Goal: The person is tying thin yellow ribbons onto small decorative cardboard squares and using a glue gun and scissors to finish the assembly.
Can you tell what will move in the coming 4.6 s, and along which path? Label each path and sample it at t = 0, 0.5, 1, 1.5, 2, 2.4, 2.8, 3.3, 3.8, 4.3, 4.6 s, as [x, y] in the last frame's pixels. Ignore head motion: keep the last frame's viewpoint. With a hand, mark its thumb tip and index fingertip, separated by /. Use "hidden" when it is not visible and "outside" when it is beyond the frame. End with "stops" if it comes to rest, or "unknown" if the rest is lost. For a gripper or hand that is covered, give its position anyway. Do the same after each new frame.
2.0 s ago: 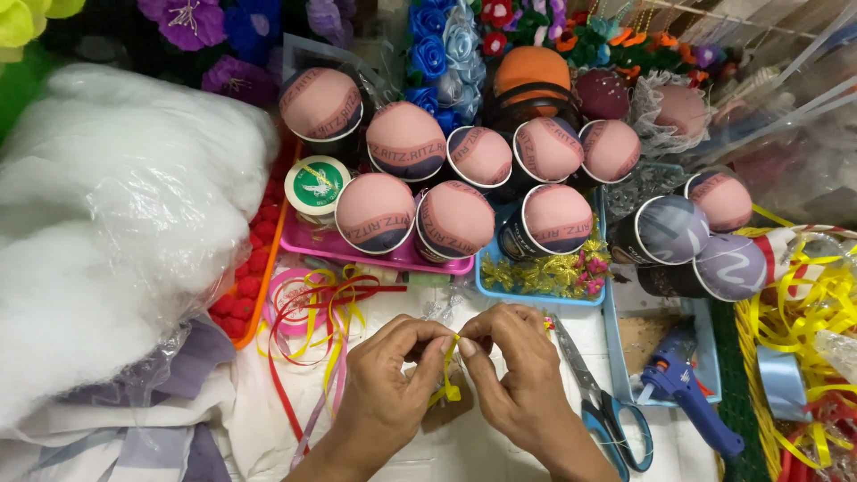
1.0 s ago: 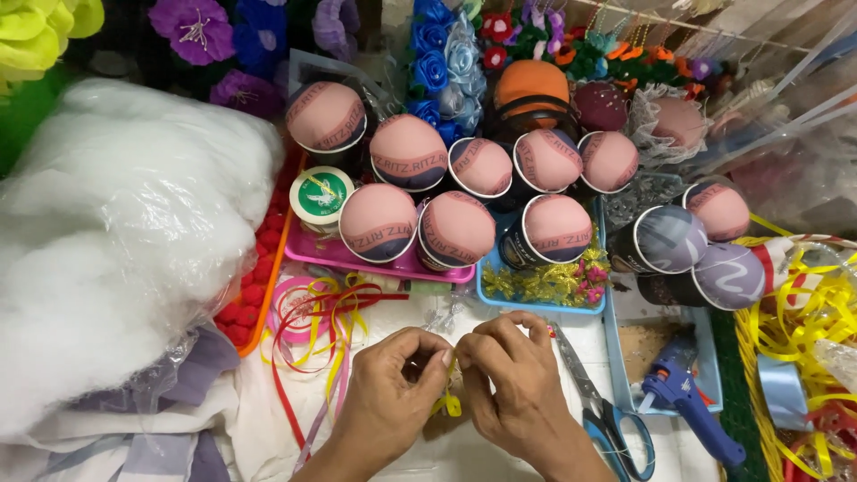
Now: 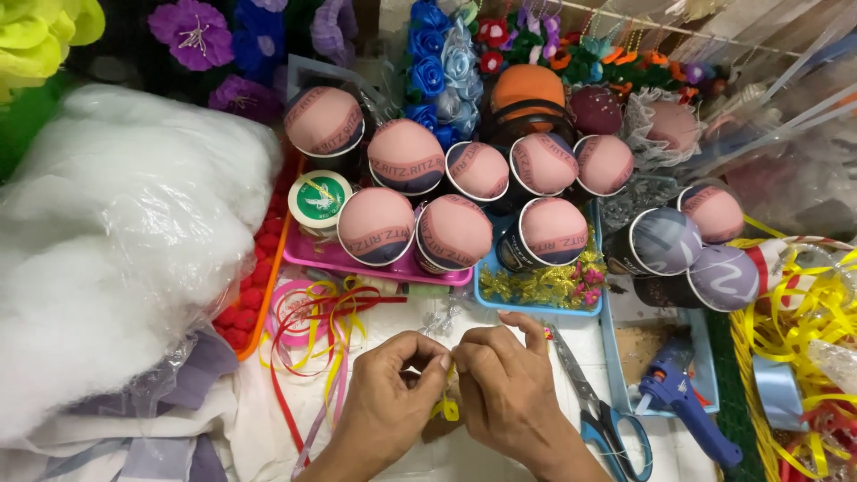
thin yellow ribbon: [449, 394] [451, 394] [444, 394] [443, 388] [447, 383] [452, 385] [454, 389] [445, 393] [445, 390] [448, 387] [466, 333]
left hand: [443, 359]/[446, 367] [449, 363]/[456, 365] [444, 354]/[450, 360] [441, 350]/[450, 356] [444, 352]/[450, 360] [443, 353]/[449, 361] [449, 365]/[453, 359] [447, 357]/[450, 361] [443, 356]/[448, 362] [446, 357]/[455, 358] [458, 337]/[463, 340]
right hand: [470, 355]/[461, 364] [472, 359]/[468, 364] [469, 358]/[457, 364] [473, 361]/[457, 362] [467, 359]/[456, 353] [466, 350]/[457, 349] [475, 352]/[465, 361] [476, 353]/[467, 364] [465, 353]/[460, 352] [476, 350]/[469, 359] [486, 331]/[480, 342]

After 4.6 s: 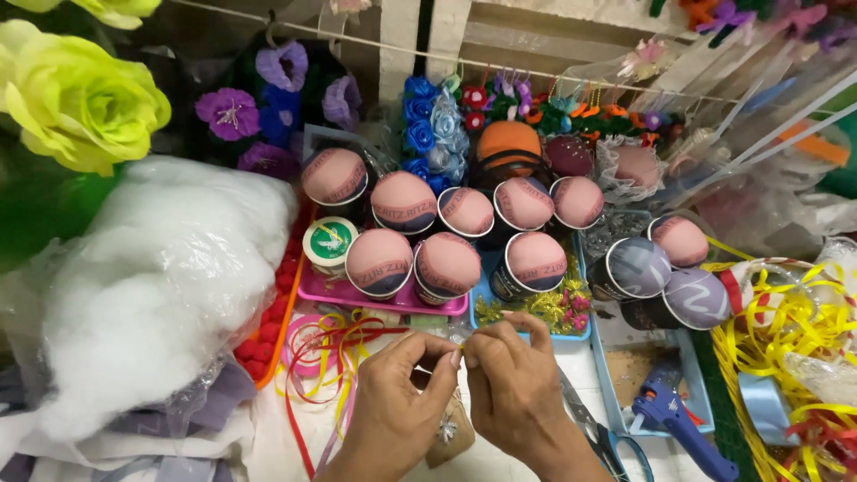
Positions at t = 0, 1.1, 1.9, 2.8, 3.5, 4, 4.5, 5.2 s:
thin yellow ribbon: [459, 352] hidden [469, 312] [483, 294] [482, 297] [484, 300] [491, 315] [474, 349]
left hand: [453, 356]/[458, 359] [473, 293]/[481, 304] [469, 285]/[479, 299] [469, 303]/[483, 298] [473, 303]/[481, 300] [476, 307]/[483, 302] [482, 320]/[490, 321] [478, 318]/[477, 329]
right hand: [476, 349]/[472, 358] [497, 294]/[483, 297] [501, 292]/[495, 290] [503, 296]/[492, 302] [499, 296]/[495, 302] [497, 301]/[492, 305] [508, 312]/[500, 318] [508, 315]/[498, 332]

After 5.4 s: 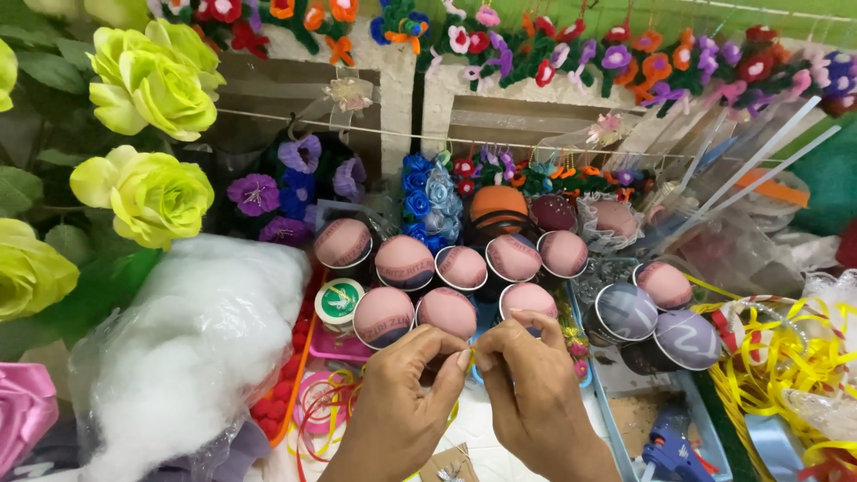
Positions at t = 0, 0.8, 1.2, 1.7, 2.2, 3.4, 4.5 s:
thin yellow ribbon: [470, 364] [472, 346] [474, 347] [473, 352] [473, 353] [464, 375] [480, 358]
left hand: [466, 352]/[468, 366] [463, 356]/[472, 349] [465, 353]/[472, 357] [463, 355]/[468, 364] [464, 353]/[466, 366] [460, 341]/[467, 353] [479, 360]/[480, 360]
right hand: [491, 351]/[483, 365] [487, 341]/[484, 347] [490, 344]/[485, 354] [492, 349]/[484, 360] [491, 351]/[480, 362] [483, 349]/[471, 343] [499, 356]/[494, 358]

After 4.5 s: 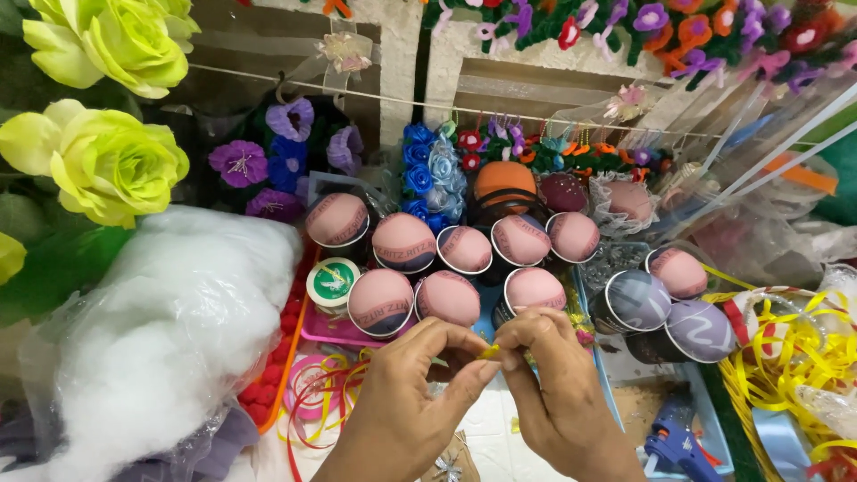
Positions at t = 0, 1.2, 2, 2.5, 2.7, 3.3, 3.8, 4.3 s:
thin yellow ribbon: [489, 355] [455, 396] [474, 361] [472, 376] [469, 373] [473, 361] stops
left hand: [489, 359]/[488, 357] [462, 334]/[469, 349] [472, 334]/[478, 358] [475, 337]/[481, 357] [472, 334]/[474, 355] [472, 336]/[474, 353] [481, 340]/[479, 357] [479, 338]/[475, 361]
right hand: [509, 353]/[504, 355] [489, 341]/[474, 336] [494, 343]/[491, 348] [502, 343]/[495, 354] [498, 340]/[491, 350] [497, 343]/[490, 354] [497, 347]/[494, 351] [493, 346]/[488, 346]

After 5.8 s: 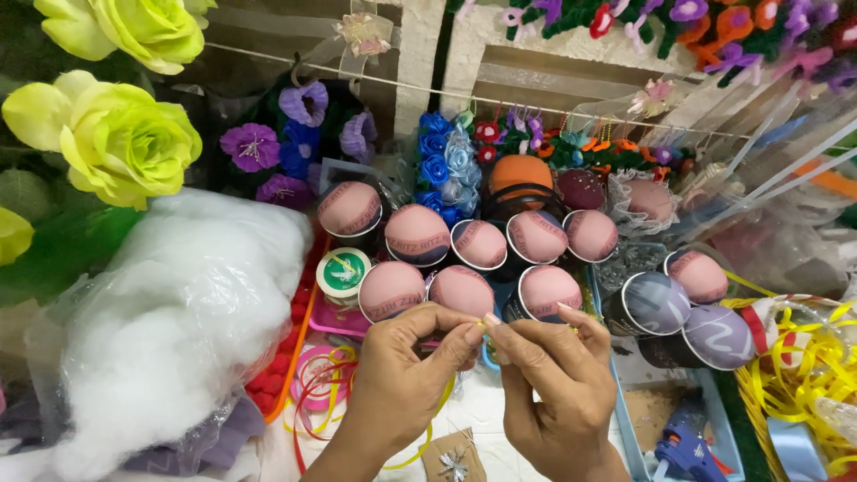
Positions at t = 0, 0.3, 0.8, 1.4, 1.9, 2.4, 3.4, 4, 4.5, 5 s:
thin yellow ribbon: [446, 396] [455, 399] [469, 405] [442, 455] [445, 456] [442, 454] [452, 453] [429, 461] [428, 459] [435, 456]
left hand: [479, 328]/[487, 332] [484, 335]/[495, 335] [486, 363]/[498, 366] [448, 400]/[457, 398] [446, 402]/[456, 401] [438, 398]/[449, 395] [442, 398]/[446, 395] [427, 390]/[433, 390] [425, 384]/[430, 391] [434, 392]/[446, 397]
right hand: [510, 342]/[488, 325] [507, 341]/[494, 328] [500, 367]/[499, 365] [461, 398]/[460, 401] [470, 402]/[455, 404] [458, 401]/[457, 391] [460, 398]/[464, 408] [472, 413]/[479, 417] [462, 437]/[466, 422] [474, 411]/[477, 430]

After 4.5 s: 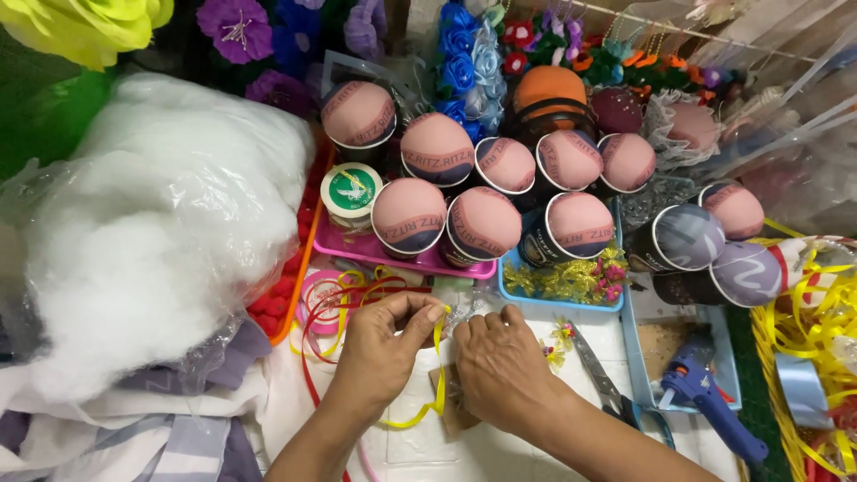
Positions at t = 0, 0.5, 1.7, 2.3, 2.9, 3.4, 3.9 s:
thin yellow ribbon: [441, 380] [451, 378] [472, 394] stops
left hand: [439, 309]/[444, 315] [451, 316]/[462, 321] [473, 343]/[477, 352] [480, 351]/[481, 362] stops
right hand: [470, 361]/[473, 347] [493, 336]/[493, 354] [503, 353]/[504, 354] [503, 356]/[504, 365] stops

